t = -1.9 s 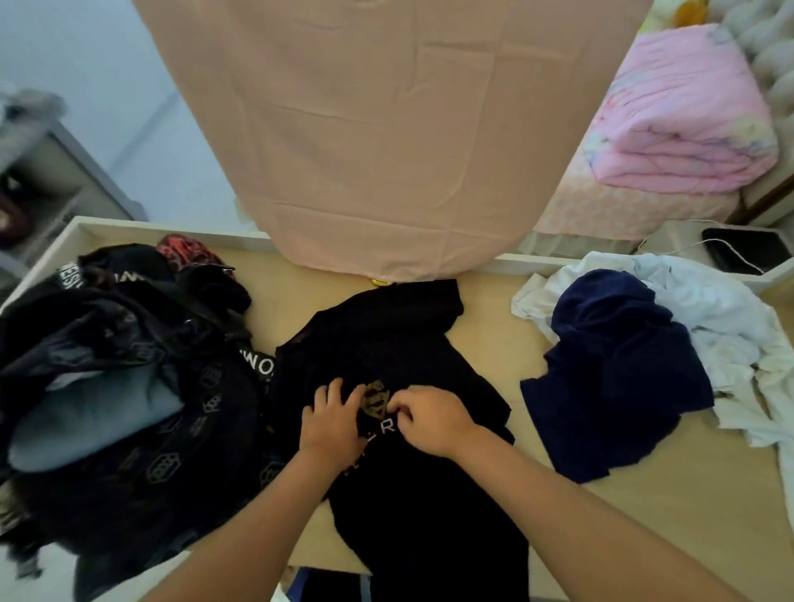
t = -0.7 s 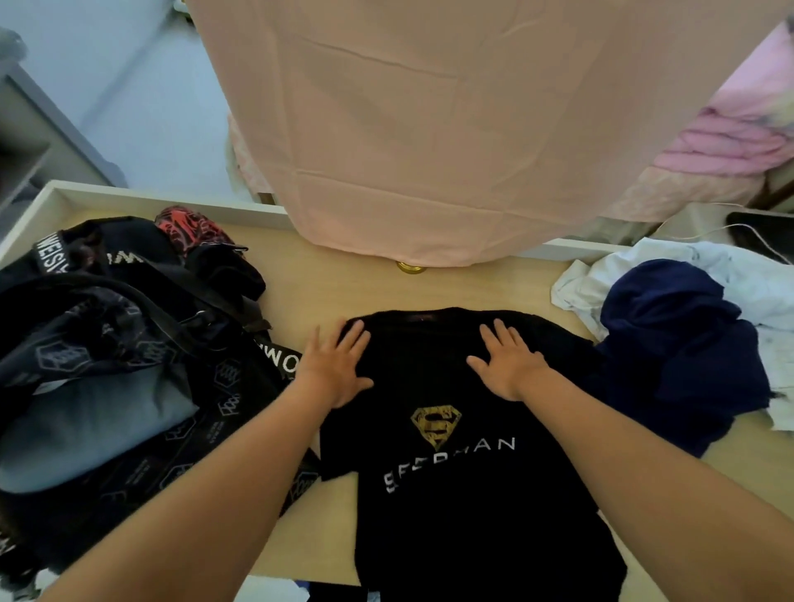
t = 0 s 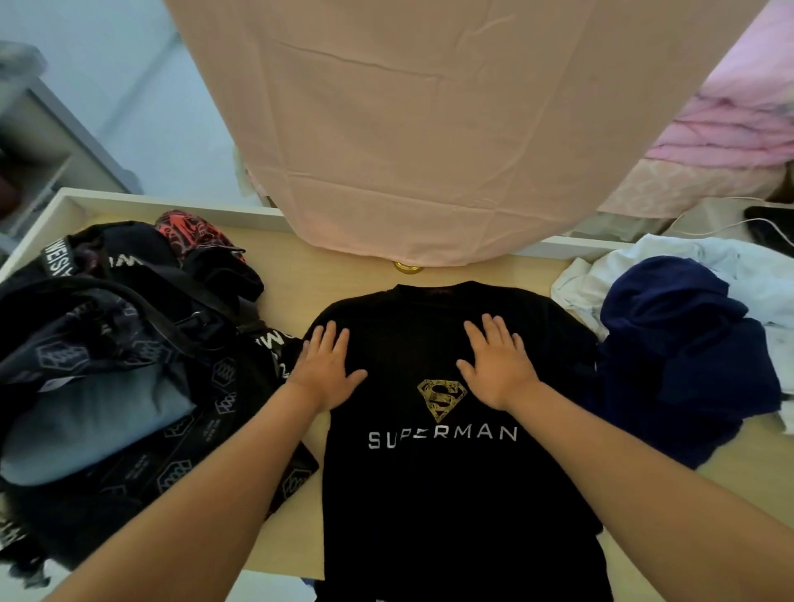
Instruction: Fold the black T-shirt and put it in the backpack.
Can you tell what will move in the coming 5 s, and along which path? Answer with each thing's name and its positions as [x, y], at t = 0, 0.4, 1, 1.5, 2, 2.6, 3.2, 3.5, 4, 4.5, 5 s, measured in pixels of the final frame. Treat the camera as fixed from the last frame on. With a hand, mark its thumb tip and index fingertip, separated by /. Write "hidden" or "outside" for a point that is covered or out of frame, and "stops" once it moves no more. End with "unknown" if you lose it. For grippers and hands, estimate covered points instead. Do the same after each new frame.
black Superman T-shirt: [457, 447] [443, 450] [421, 452] [401, 430] [421, 439] [406, 444] [407, 438] [410, 404] [414, 395] [425, 387] [439, 377]
left hand: [365, 367]/[345, 325] [298, 432]/[300, 380] [366, 431]/[347, 382] [362, 387]/[363, 335] [403, 470]/[404, 407] outside/[321, 557] [316, 442]/[324, 417] [361, 504]/[371, 449] [372, 499]/[366, 448] [342, 310]/[351, 297] [382, 378]/[381, 338]
right hand: [460, 356]/[470, 317] [363, 423]/[366, 372] [427, 399]/[442, 364] [463, 392]/[467, 351] [499, 399]/[508, 360] [471, 557]/[466, 533] [510, 450]/[510, 418] [485, 501]/[470, 443] [513, 414]/[494, 417] [526, 306]/[508, 288] [516, 373]/[526, 338]

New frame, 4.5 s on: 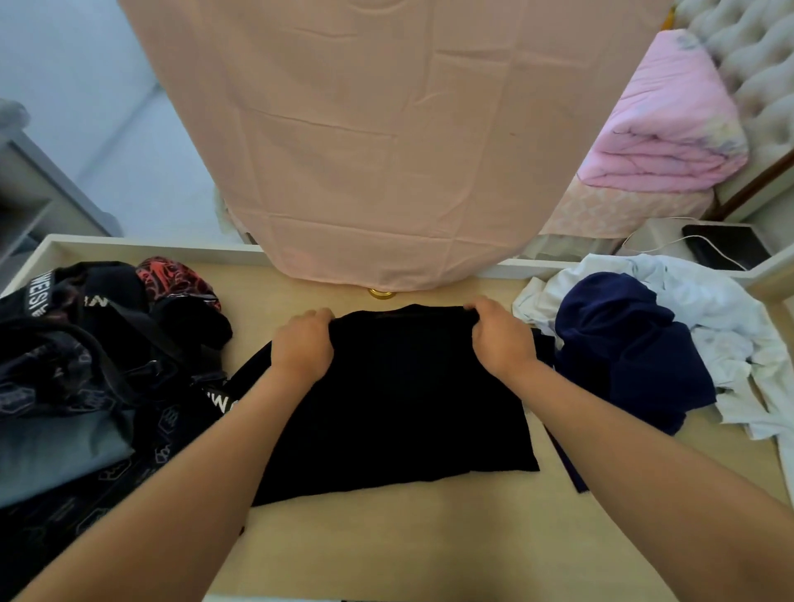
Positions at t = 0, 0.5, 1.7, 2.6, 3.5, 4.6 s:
black Superman T-shirt: [399, 400] [415, 392] [404, 427] [392, 438] [434, 414] [420, 416]
left hand: [321, 333]/[329, 322] [361, 395]/[359, 358] [316, 532]/[322, 491] [335, 423]/[329, 387] [460, 349]/[451, 347] [440, 339]/[462, 335]
right hand: [484, 321]/[469, 305] [484, 383]/[491, 351] [425, 505]/[394, 462] [383, 399]/[384, 358] [523, 362]/[540, 346] [475, 393]/[478, 388]

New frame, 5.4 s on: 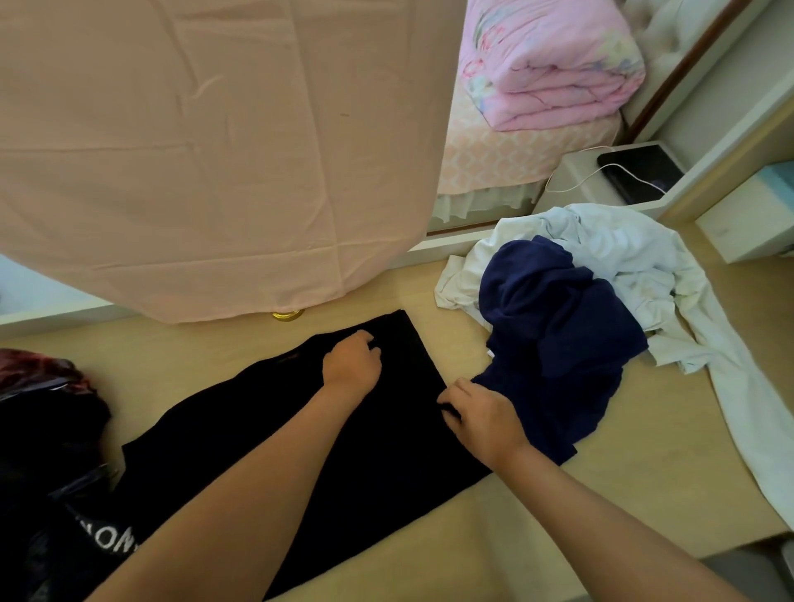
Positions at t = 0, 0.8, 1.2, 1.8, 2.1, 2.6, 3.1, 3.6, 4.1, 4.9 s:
black Superman T-shirt: [360, 459] [339, 459] [275, 489] [292, 490] [339, 470] [320, 440] [325, 454] [316, 520] [323, 485] [314, 483]
left hand: [375, 349]/[366, 334] [371, 346]/[377, 342] [259, 424]/[289, 398] [318, 412]/[319, 384] [371, 385]/[370, 341] [322, 456]/[309, 442] [322, 507]/[304, 445] [276, 461]/[281, 446] [266, 372]/[263, 366] [256, 376]/[244, 352]
right hand: [442, 412]/[440, 404] [417, 410]/[437, 410] [305, 496]/[312, 486] [364, 469]/[348, 430] [384, 450]/[376, 419] [356, 409]/[353, 359] [374, 483]/[378, 438] [336, 455]/[322, 434] [299, 356]/[303, 335] [318, 346]/[313, 341]

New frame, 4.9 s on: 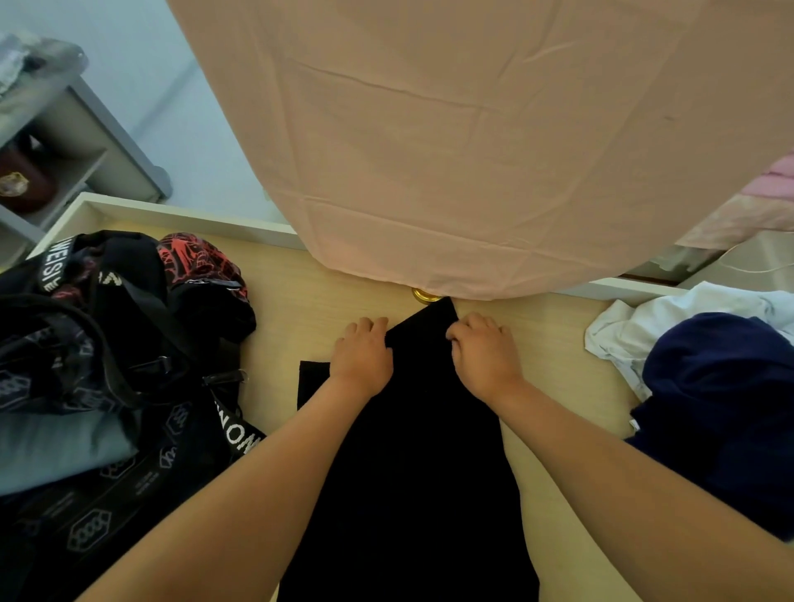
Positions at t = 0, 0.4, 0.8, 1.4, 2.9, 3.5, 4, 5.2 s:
black Superman T-shirt: [409, 472] [408, 471] [406, 493] [408, 495] [432, 564] [443, 548] [437, 517] [436, 512]
left hand: [387, 346]/[382, 318] [388, 342]/[390, 337] [394, 407]/[405, 397] [351, 376]/[348, 382] outside [454, 479]/[449, 419] [428, 537]/[420, 475] [392, 516]/[384, 482]
right hand: [455, 341]/[449, 333] [452, 339]/[446, 339] [498, 393]/[480, 391] [432, 376]/[420, 352] [499, 543]/[483, 497] [475, 536]/[485, 469] [454, 541]/[461, 479] [483, 528]/[487, 518]

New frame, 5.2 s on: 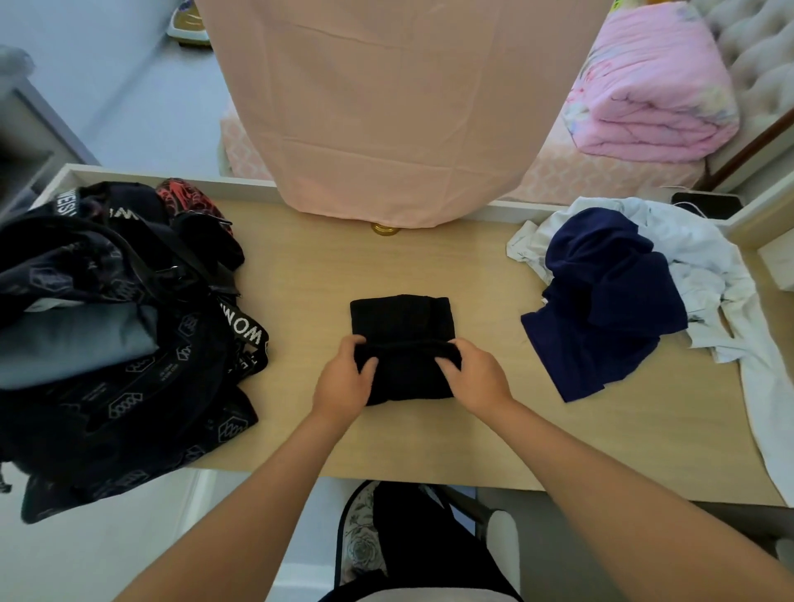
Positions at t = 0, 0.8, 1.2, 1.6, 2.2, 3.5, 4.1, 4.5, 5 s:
black Superman T-shirt: [404, 354] [407, 341] [404, 353] [402, 345] [388, 347] [106, 356] [160, 310] [167, 313] [143, 290]
black backpack with lettered straps: [118, 348] [118, 348] [118, 348] [118, 348] [118, 348] [102, 348] [137, 332] [137, 332] [141, 338]
left hand: [373, 358]/[364, 341] [370, 386]/[385, 348] [366, 339]/[359, 332] [400, 360]/[398, 332] [365, 344]/[349, 322] [141, 419]/[133, 426] [132, 358]/[142, 310] [135, 357]/[136, 317] [138, 231]/[144, 228]
right hand: [439, 357]/[442, 355] [435, 391]/[432, 340] [445, 346]/[444, 360] [431, 340]/[421, 305] [392, 346]/[391, 316] [137, 360]/[141, 314] [197, 315]/[207, 281] [200, 314]/[223, 288] [193, 313]/[191, 283]

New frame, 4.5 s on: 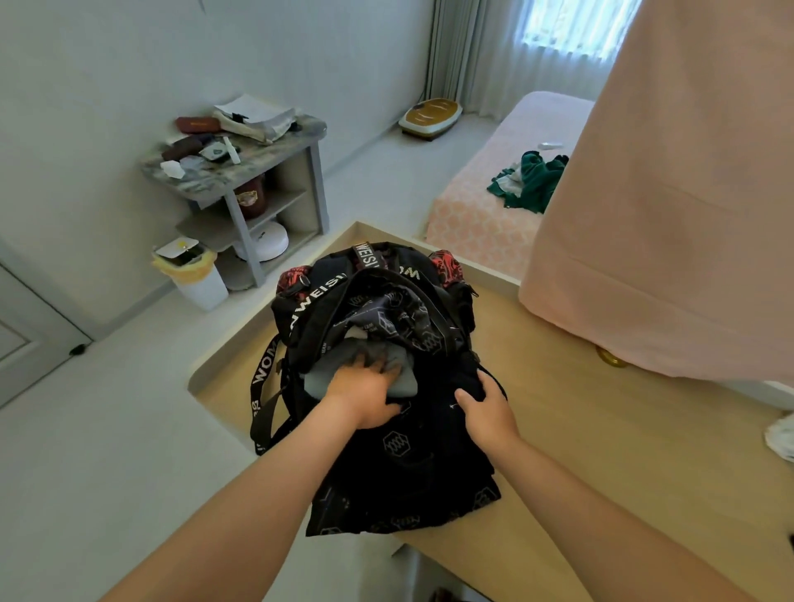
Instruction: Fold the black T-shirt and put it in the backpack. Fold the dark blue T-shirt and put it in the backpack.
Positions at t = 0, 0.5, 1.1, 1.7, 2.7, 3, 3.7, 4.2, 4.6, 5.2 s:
black Superman T-shirt: [447, 382] [449, 360] [440, 354] [440, 357] [440, 369] hidden hidden hidden hidden hidden
dark blue T-shirt: outside outside outside outside outside outside outside outside outside [650, 472]
black backpack with lettered straps: [385, 379] [385, 382] [383, 384] [373, 351] stops
left hand: [390, 403]/[395, 366] [448, 303]/[446, 300] [439, 314]/[442, 308] [394, 399]/[402, 371] [584, 399]/[577, 389] outside/[789, 483] outside outside [772, 447]/[754, 447] [650, 449]/[661, 434]
right hand: [460, 390]/[477, 370] [462, 389]/[467, 361] [427, 418]/[426, 357] [439, 414]/[438, 365] [586, 434]/[582, 413] outside outside outside outside [755, 478]/[759, 447]

